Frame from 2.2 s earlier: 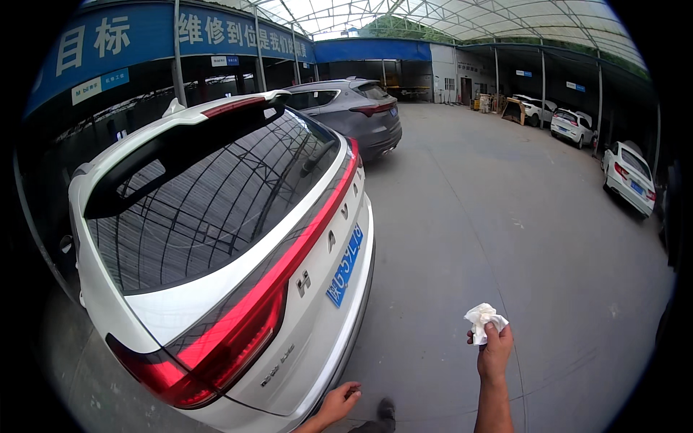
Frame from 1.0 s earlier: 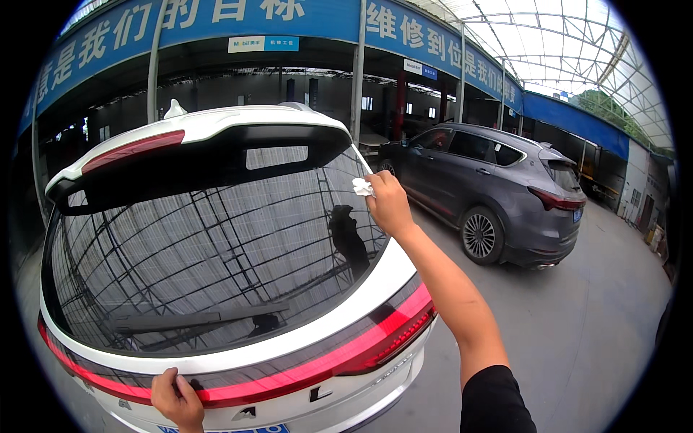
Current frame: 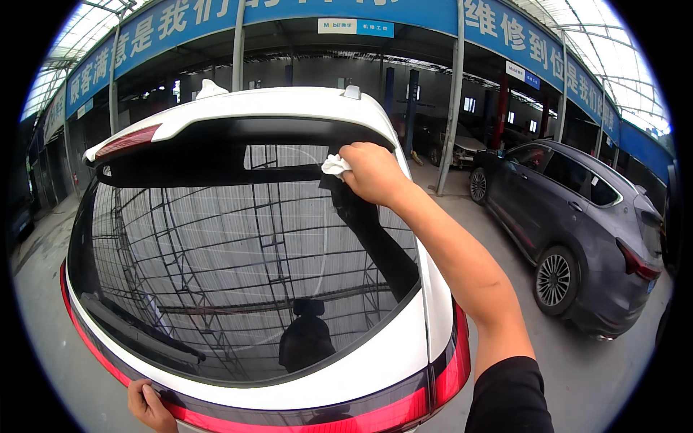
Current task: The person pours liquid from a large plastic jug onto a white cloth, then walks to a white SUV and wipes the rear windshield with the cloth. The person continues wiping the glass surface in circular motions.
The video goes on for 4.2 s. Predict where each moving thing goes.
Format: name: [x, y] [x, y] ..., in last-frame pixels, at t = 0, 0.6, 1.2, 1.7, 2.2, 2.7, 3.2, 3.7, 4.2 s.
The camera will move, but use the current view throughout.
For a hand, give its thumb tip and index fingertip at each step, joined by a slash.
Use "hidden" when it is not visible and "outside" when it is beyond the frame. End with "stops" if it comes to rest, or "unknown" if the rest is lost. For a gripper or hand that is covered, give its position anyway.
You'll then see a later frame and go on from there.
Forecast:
crumpled white cloth: [336, 166] [359, 213] [353, 215] [366, 170] [319, 189] [300, 200] [312, 181] [350, 205] [343, 193]
left hand: [141, 385]/[148, 384] [143, 398]/[152, 399] [144, 401]/[151, 404] [151, 395]/[156, 394] [149, 395]/[154, 395] [147, 397]/[150, 395] [147, 392]/[150, 391] [145, 394]/[149, 393] [149, 390]/[152, 390]
right hand: [349, 174]/[351, 167] [363, 221]/[359, 206] [367, 209]/[350, 198] [376, 174]/[368, 167] [332, 185]/[329, 183] [316, 196]/[309, 190] [325, 180]/[322, 176] [353, 208]/[348, 197] [357, 191]/[350, 190]

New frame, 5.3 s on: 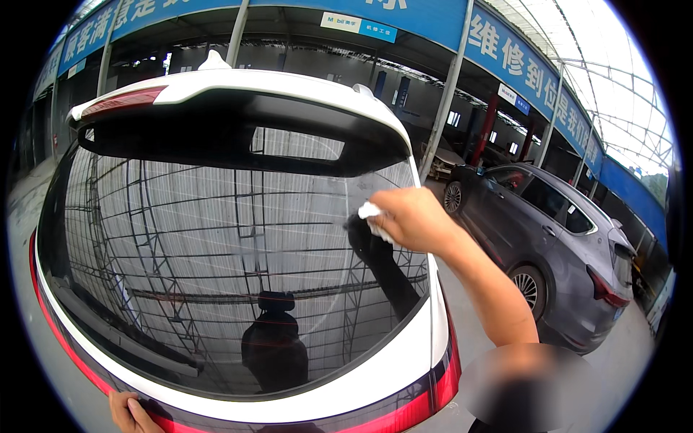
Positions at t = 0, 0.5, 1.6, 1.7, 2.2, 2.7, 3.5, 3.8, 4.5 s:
crumpled white cloth: [371, 215] [379, 213] [383, 231] [385, 213] [380, 242] [392, 211] [383, 193] [369, 199] [381, 181]
right hand: [373, 223]/[382, 211] [384, 212]/[386, 206] [384, 220]/[378, 211] [387, 218]/[380, 209] [391, 217]/[388, 207] [395, 221]/[390, 211] [389, 193]/[386, 182] [376, 190]/[377, 188] [381, 183]/[380, 177]

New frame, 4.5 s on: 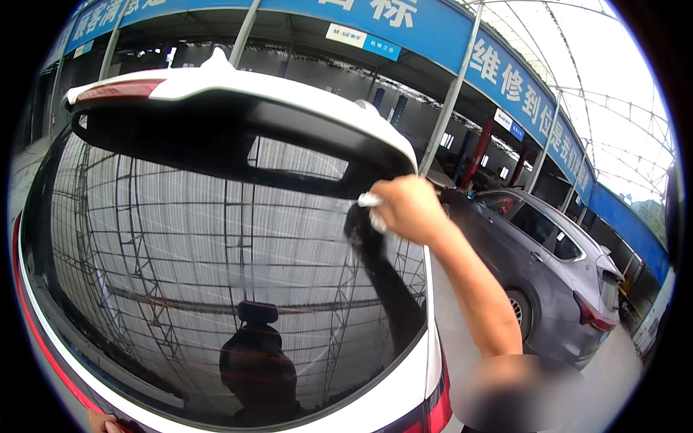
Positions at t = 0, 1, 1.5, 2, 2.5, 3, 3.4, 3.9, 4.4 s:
crumpled white cloth: [372, 207] [359, 220] [373, 212] [356, 262] [376, 218] [344, 234] [356, 208] [342, 236] [340, 231]
right hand: [373, 208]/[371, 202] [362, 224]/[358, 219] [370, 227]/[367, 220] [368, 232]/[365, 226] [373, 231]/[373, 224] [359, 221]/[360, 213] [361, 211]/[358, 203] [350, 215]/[348, 208] [344, 217]/[345, 216]

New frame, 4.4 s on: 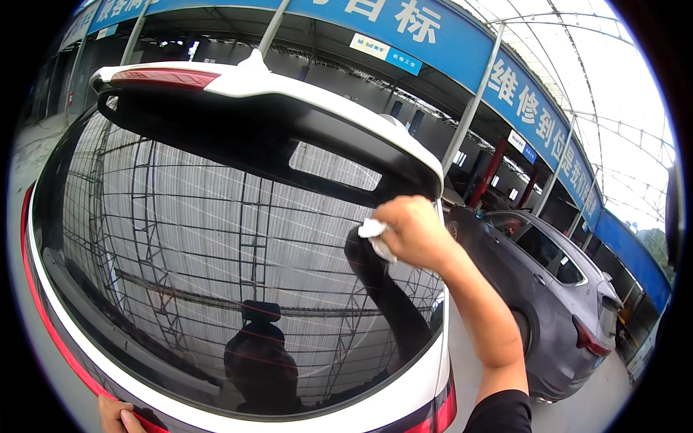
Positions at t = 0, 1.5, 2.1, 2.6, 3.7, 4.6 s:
crumpled white cloth: [375, 235] [378, 229] [388, 203] [369, 229] [436, 283] [319, 191]
left hand: [125, 412]/[128, 408] [128, 421]/[131, 414] [133, 424]/[134, 417] [135, 423]/[137, 416] [314, 411]/[311, 390] [314, 205]/[310, 197]
right hand: [379, 223]/[381, 221] [381, 216]/[379, 208] [384, 209]/[385, 205] [366, 221]/[372, 214] [450, 270]/[437, 265] [420, 301]/[420, 296]

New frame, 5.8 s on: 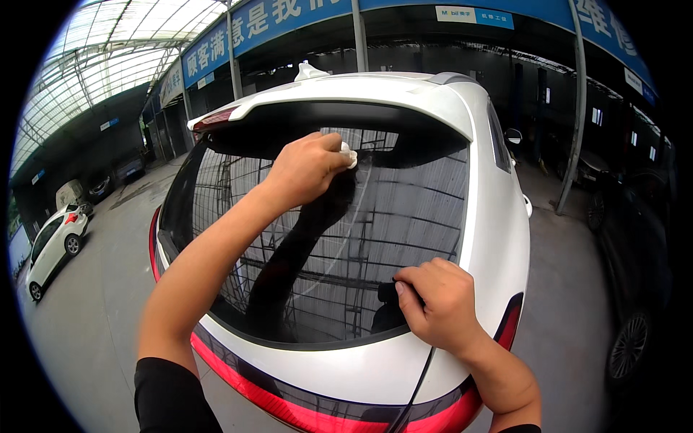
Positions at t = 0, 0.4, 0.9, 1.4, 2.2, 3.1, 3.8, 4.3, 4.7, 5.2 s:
crumpled white cloth: [348, 156] [359, 176] [329, 174] [311, 170] [354, 144] [299, 149] [303, 179] [310, 200] [362, 207] [378, 146]
left hand: [343, 174]/[351, 168] [343, 193]/[352, 186] [328, 201]/[336, 196] [312, 188]/[317, 181] [363, 164]/[367, 158] [310, 157]/[311, 150] [294, 182]/[296, 176] [311, 220]/[315, 213] [358, 245]/[369, 240] [374, 155]/[377, 152]
right hand: [405, 285]/[405, 283] [407, 283]/[410, 281] [410, 280]/[413, 280] [408, 282]/[411, 284] [411, 283]/[413, 286] [415, 276]/[418, 279] [417, 282]/[419, 285] [414, 285]/[418, 288] stops

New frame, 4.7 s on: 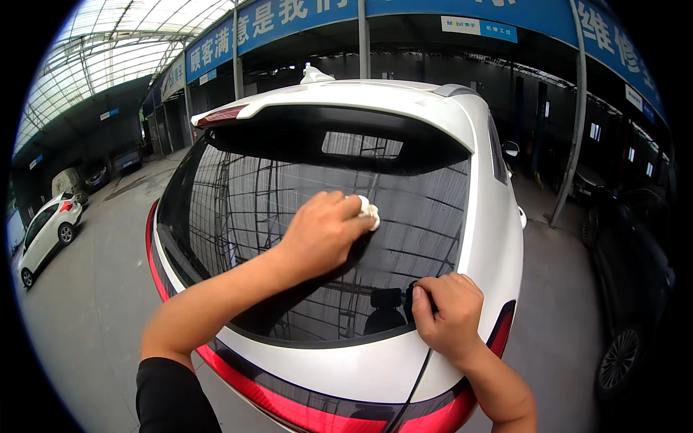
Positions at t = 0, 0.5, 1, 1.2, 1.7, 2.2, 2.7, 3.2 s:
crumpled white cloth: [368, 212] [384, 154] [448, 202] [429, 194] [391, 231] [181, 310] [126, 267] [130, 212]
left hand: [362, 249]/[373, 245] [380, 163]/[383, 161] [434, 204]/[441, 203] [417, 207]/[425, 201] [384, 252]/[394, 245] [167, 303]/[175, 293] [123, 269]/[130, 262] [129, 228]/[135, 222]
right hand: [419, 292]/[422, 294] [416, 292]/[419, 295] [422, 291]/[427, 294] [410, 291]/[417, 296] [422, 331]/[429, 338] [211, 351]/[213, 324] [125, 275]/[126, 255] [130, 213]/[134, 207]

